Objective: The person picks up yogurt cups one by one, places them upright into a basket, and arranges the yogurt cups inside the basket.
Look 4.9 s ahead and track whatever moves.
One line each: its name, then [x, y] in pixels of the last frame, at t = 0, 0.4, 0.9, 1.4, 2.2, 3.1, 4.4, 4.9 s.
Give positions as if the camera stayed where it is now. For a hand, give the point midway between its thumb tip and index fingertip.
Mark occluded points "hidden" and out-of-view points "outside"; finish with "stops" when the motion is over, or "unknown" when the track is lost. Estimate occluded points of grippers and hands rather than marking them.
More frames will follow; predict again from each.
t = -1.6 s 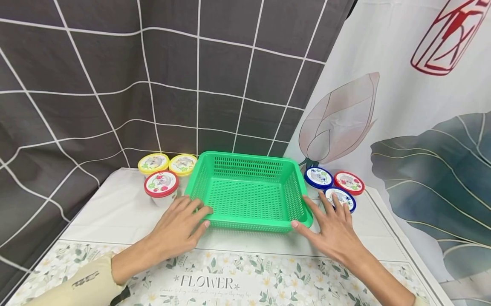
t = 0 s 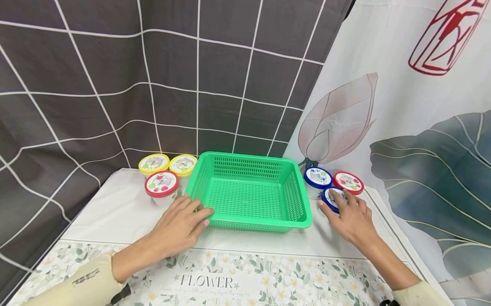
yogurt cup with blue lid: [336, 202] [336, 202] [336, 202] [336, 202] [336, 203] [334, 202] [331, 190] [324, 189]
right hand: [330, 198] [333, 196] [334, 195] [334, 194] [337, 197] [335, 193] [332, 184] [329, 182]

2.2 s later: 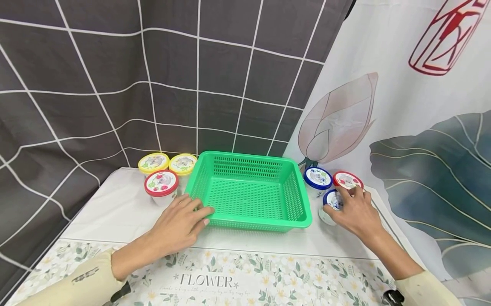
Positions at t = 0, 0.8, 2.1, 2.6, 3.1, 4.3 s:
yogurt cup with blue lid: [336, 203] [334, 202] [330, 190] [324, 188] [317, 188] [303, 189]
right hand: [336, 197] [334, 193] [332, 184] [328, 181] [320, 181] [305, 181]

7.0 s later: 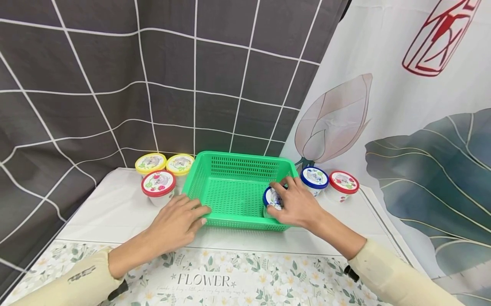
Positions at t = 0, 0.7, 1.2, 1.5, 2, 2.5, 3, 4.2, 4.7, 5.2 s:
right hand: [273, 195] [273, 200] [271, 201] [271, 201] [270, 199] [276, 191] [289, 184] [308, 181] [315, 181] [322, 181]

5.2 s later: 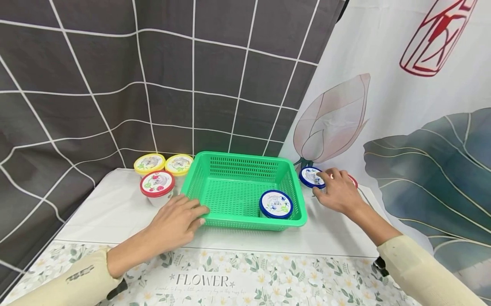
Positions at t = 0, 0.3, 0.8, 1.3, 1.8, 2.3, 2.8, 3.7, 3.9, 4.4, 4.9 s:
right hand: [321, 181] [325, 180] [331, 179] [334, 181] [335, 180] [338, 179] [336, 179] [335, 177] [335, 177] [337, 178] [342, 173]

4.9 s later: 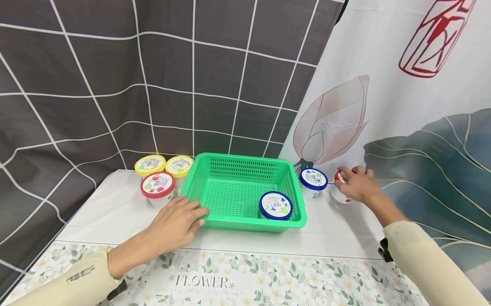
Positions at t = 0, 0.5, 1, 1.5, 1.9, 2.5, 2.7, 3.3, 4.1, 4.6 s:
yogurt cup with red lid: [346, 184] [351, 174] [345, 170] [337, 166] [330, 164] [321, 162] [318, 161] [309, 161] [295, 161] [289, 161]
right hand: [343, 174] [347, 165] [341, 161] [333, 158] [326, 157] [317, 156] [313, 156] [305, 156] [290, 158] [283, 159]

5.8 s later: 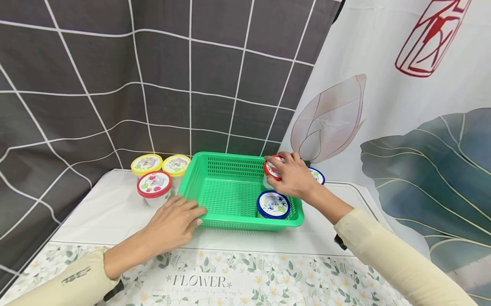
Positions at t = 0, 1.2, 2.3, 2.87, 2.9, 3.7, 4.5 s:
yogurt cup with red lid: [276, 171] [272, 177] [269, 179] stops
right hand: [271, 167] [266, 173] [261, 176] [261, 177] [261, 177] [274, 168] [292, 166]

